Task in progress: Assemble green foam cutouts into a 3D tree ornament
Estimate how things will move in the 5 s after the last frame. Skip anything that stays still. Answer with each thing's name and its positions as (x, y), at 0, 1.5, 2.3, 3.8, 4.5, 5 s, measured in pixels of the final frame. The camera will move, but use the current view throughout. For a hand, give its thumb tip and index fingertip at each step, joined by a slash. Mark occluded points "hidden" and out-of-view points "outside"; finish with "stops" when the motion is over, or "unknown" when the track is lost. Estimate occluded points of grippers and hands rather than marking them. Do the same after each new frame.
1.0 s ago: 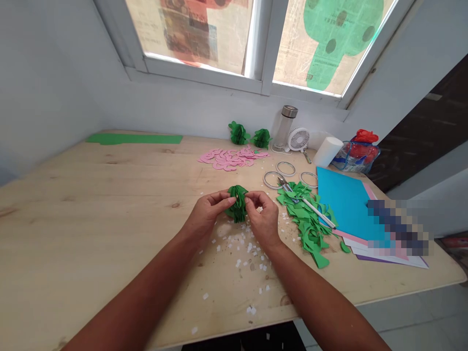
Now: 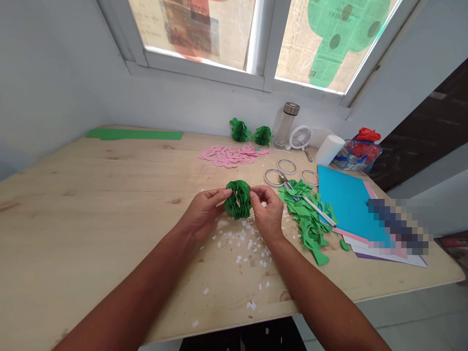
left hand: (236, 192)/(238, 195) (237, 194)/(240, 198) (239, 198)/(240, 196) (240, 199)/(240, 202) (241, 202)/(243, 202) (242, 203)/(243, 204)
right hand: (252, 193)/(249, 193) (247, 198)/(242, 193) (245, 199)/(242, 195) (243, 199)/(245, 197) (243, 200)/(246, 196) (247, 202)/(247, 196)

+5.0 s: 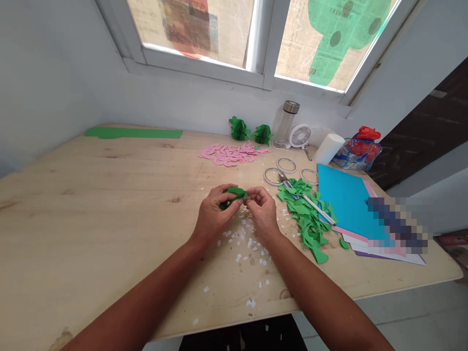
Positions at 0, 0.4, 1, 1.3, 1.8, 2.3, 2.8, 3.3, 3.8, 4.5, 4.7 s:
left hand: (242, 201)/(243, 203) (240, 199)/(244, 198) (239, 197)/(242, 197) (239, 197)/(241, 198) (239, 197)/(242, 198) (239, 197)/(241, 198) (238, 197)/(242, 199) (239, 197)/(242, 200) (236, 196)/(238, 200) (233, 190)/(235, 195) (234, 190)/(235, 197)
right hand: (246, 201)/(247, 195) (246, 197)/(248, 193) (245, 197)/(243, 196) (244, 197)/(243, 197) (245, 197)/(244, 197) (246, 197)/(244, 196) (245, 198)/(244, 196) (246, 197)/(244, 199) (243, 199)/(242, 203) (252, 192)/(251, 192) (245, 193)/(244, 189)

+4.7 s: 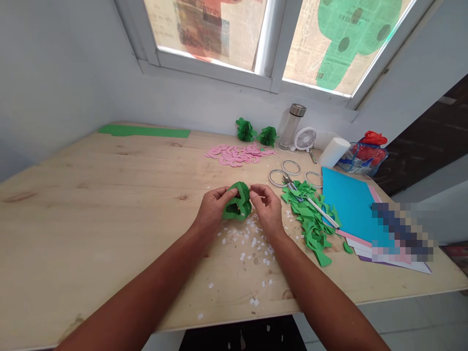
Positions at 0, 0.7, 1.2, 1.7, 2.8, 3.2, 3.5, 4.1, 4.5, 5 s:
green layered cutout ornament: (238, 201) (237, 201) (239, 201) (242, 198) (245, 192) (244, 191) (246, 190) (243, 198) stops
left hand: (241, 190)/(241, 196) (242, 190)/(242, 196) (245, 193)/(245, 192) (241, 196)/(244, 190) (244, 199)/(251, 190) (243, 199)/(251, 189) (245, 201)/(253, 190) (245, 199)/(245, 195) (244, 196)/(241, 197) (245, 193)/(244, 190)
right hand: (251, 193)/(250, 189) (245, 200)/(249, 193) (249, 199)/(248, 201) (251, 196)/(251, 200) (250, 195)/(248, 198) (250, 198)/(247, 197) (251, 199)/(249, 197) (252, 196)/(251, 196) (248, 198)/(247, 196) (249, 199)/(245, 201)

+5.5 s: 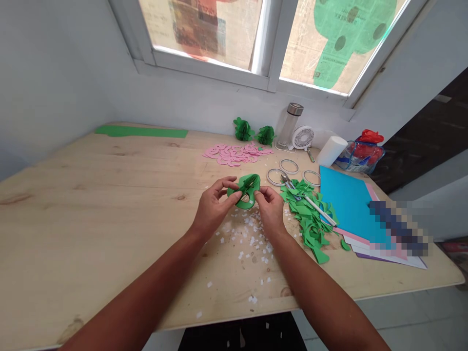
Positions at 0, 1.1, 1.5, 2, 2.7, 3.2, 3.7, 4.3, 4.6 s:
left hand: (243, 195)/(239, 192) (238, 187)/(244, 188) (247, 201)/(242, 200) (245, 201)/(245, 201) (243, 198)/(241, 196) (242, 199)/(241, 192) (247, 201)/(248, 201) (247, 200)/(248, 205) (245, 200)/(246, 206)
right hand: (255, 192)/(252, 192) (257, 192)/(253, 191) (257, 192)/(254, 191) (252, 192)/(248, 193) (250, 194)/(247, 199) (251, 193)/(250, 202) stops

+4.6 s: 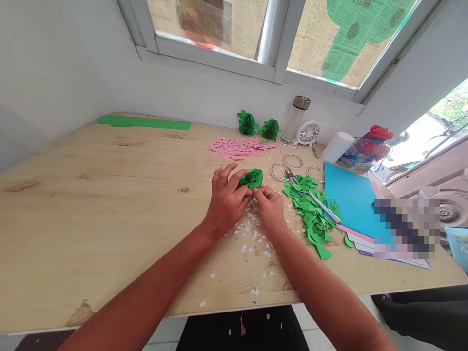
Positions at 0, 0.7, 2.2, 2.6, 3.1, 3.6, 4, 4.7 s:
left hand: (250, 194)/(250, 200) (250, 194)/(252, 197) (247, 187)/(247, 192) (250, 195)/(247, 197) (246, 188)/(246, 192) (246, 188)/(247, 190) (247, 190)/(249, 191) (248, 189)/(246, 195)
right hand: (254, 189)/(252, 198) (255, 188)/(252, 196) (256, 187)/(253, 194) (254, 190)/(250, 194) (257, 187)/(249, 188) (256, 188)/(247, 186) (251, 192)/(245, 187) (247, 194)/(243, 187)

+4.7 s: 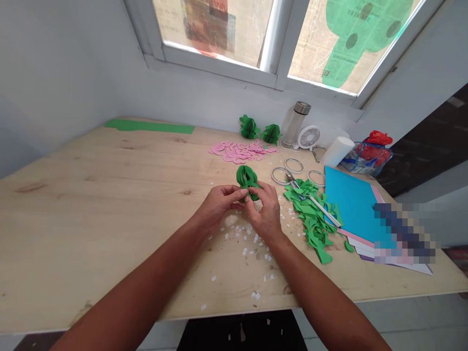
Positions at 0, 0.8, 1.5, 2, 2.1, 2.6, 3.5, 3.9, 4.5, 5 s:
left hand: (250, 192)/(248, 198) (248, 190)/(245, 194) (246, 189)/(244, 194) (251, 192)/(243, 199) (251, 193)/(243, 200) (249, 189)/(242, 198) (240, 183)/(241, 185) (238, 180)/(241, 181) (236, 179)/(244, 176) (235, 179)/(237, 183)
right hand: (248, 198)/(244, 191) (260, 190)/(253, 188) (261, 188)/(257, 191) (257, 188)/(252, 193) (254, 190)/(250, 193) (257, 189)/(254, 190) (253, 191)/(251, 193) (258, 189)/(257, 191) (260, 188)/(260, 191) (256, 189)/(256, 191)

